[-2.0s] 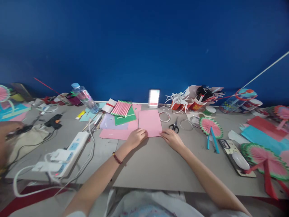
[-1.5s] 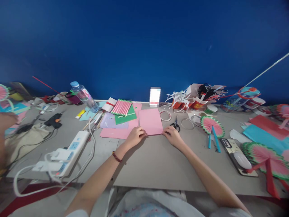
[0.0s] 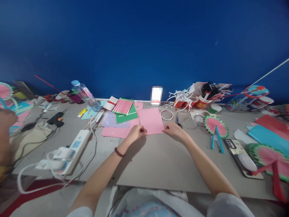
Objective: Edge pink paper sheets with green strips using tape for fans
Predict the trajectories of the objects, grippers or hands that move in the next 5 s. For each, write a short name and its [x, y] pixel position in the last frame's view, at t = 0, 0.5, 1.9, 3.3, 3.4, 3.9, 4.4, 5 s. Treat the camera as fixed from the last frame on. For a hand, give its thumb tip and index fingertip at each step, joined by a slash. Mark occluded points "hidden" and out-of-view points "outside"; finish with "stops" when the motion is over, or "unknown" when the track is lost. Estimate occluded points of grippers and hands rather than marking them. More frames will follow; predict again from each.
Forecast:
left hand: [147, 134]/[146, 134] [144, 133]/[146, 131] [146, 136]/[148, 135] [152, 145]/[150, 134] [152, 144]/[151, 135] [156, 146]/[152, 134] stops

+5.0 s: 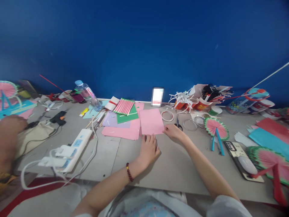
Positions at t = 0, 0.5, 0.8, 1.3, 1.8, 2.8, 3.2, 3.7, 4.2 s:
left hand: [157, 147]/[155, 135] [159, 148]/[156, 134] [159, 147]/[156, 134] [161, 147]/[158, 134] [163, 147]/[159, 134] [165, 146]/[163, 135] [163, 143]/[163, 134] [165, 144]/[165, 134] [165, 144]/[165, 133]
right hand: [164, 131]/[167, 133] [164, 131]/[167, 133] [164, 131]/[166, 133] [164, 131]/[167, 133] [164, 131]/[166, 133] [164, 132]/[167, 130] [169, 127]/[167, 129] [166, 131]/[168, 131] [171, 137]/[164, 133]

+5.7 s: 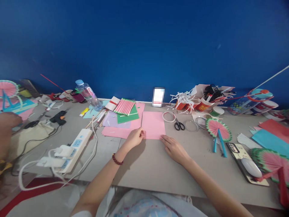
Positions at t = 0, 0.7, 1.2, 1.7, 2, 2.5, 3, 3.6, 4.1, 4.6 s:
right hand: [167, 145]/[158, 139] [164, 147]/[158, 141] [163, 147]/[158, 140] [164, 145]/[158, 139] [165, 140]/[160, 137] [162, 137]/[162, 139] [162, 137]/[161, 139] [160, 143]/[158, 142] [160, 148]/[156, 140] [160, 148]/[155, 140]

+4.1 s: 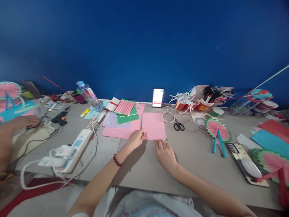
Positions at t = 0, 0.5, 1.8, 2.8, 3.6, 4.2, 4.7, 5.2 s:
left hand: [143, 137]/[144, 136] [144, 137]/[145, 138] [144, 137]/[144, 138] [144, 137]/[144, 136] [144, 137]/[144, 135] [143, 137]/[143, 130] [139, 132]/[142, 129] [145, 149]/[149, 142]
right hand: [160, 148]/[156, 141] [159, 148]/[155, 140] [159, 148]/[153, 141] [157, 147]/[152, 140] [152, 149]/[149, 140] [151, 149]/[147, 139] [152, 149]/[147, 139] [153, 148]/[150, 139]

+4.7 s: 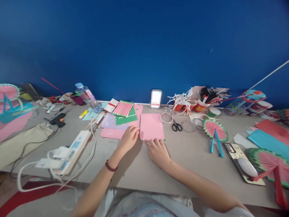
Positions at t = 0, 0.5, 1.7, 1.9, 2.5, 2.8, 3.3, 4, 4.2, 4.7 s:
left hand: [137, 133]/[140, 130] [143, 150]/[147, 142] [150, 139]/[150, 139] [150, 139]/[150, 139] [148, 138]/[149, 137] [149, 138]/[151, 140] [149, 148]/[151, 145] [152, 153]/[154, 142] [153, 153]/[153, 143] [150, 153]/[151, 142]
right hand: [150, 150]/[145, 140] [151, 149]/[148, 140] [156, 138]/[156, 140] [156, 138]/[156, 140] [156, 139]/[156, 138] [156, 139]/[156, 139] [156, 145]/[154, 143] [157, 148]/[152, 141] [156, 148]/[152, 142] [160, 149]/[156, 141]

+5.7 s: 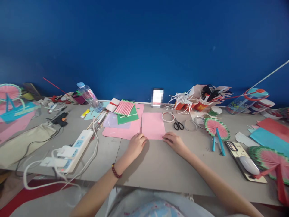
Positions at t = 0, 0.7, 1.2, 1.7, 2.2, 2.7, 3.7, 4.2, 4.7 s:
pink paper sheet: [154, 126] [146, 126] [150, 150] [160, 155] [155, 150] [156, 148] [157, 148] [157, 149] [156, 152]
left hand: [145, 140]/[147, 141] [145, 133]/[146, 139] [149, 140]/[146, 147] [147, 131]/[144, 135] [148, 130]/[146, 127] [146, 129]/[146, 124] [145, 129]/[147, 124] [145, 130]/[147, 127] [147, 131]/[149, 131]
right hand: [165, 139]/[162, 138] [149, 145]/[148, 144] [169, 126]/[163, 111] [164, 127]/[166, 132] [162, 130]/[161, 128] [164, 129]/[163, 126] [165, 128]/[163, 126] [164, 128]/[162, 125] [163, 130]/[161, 129]

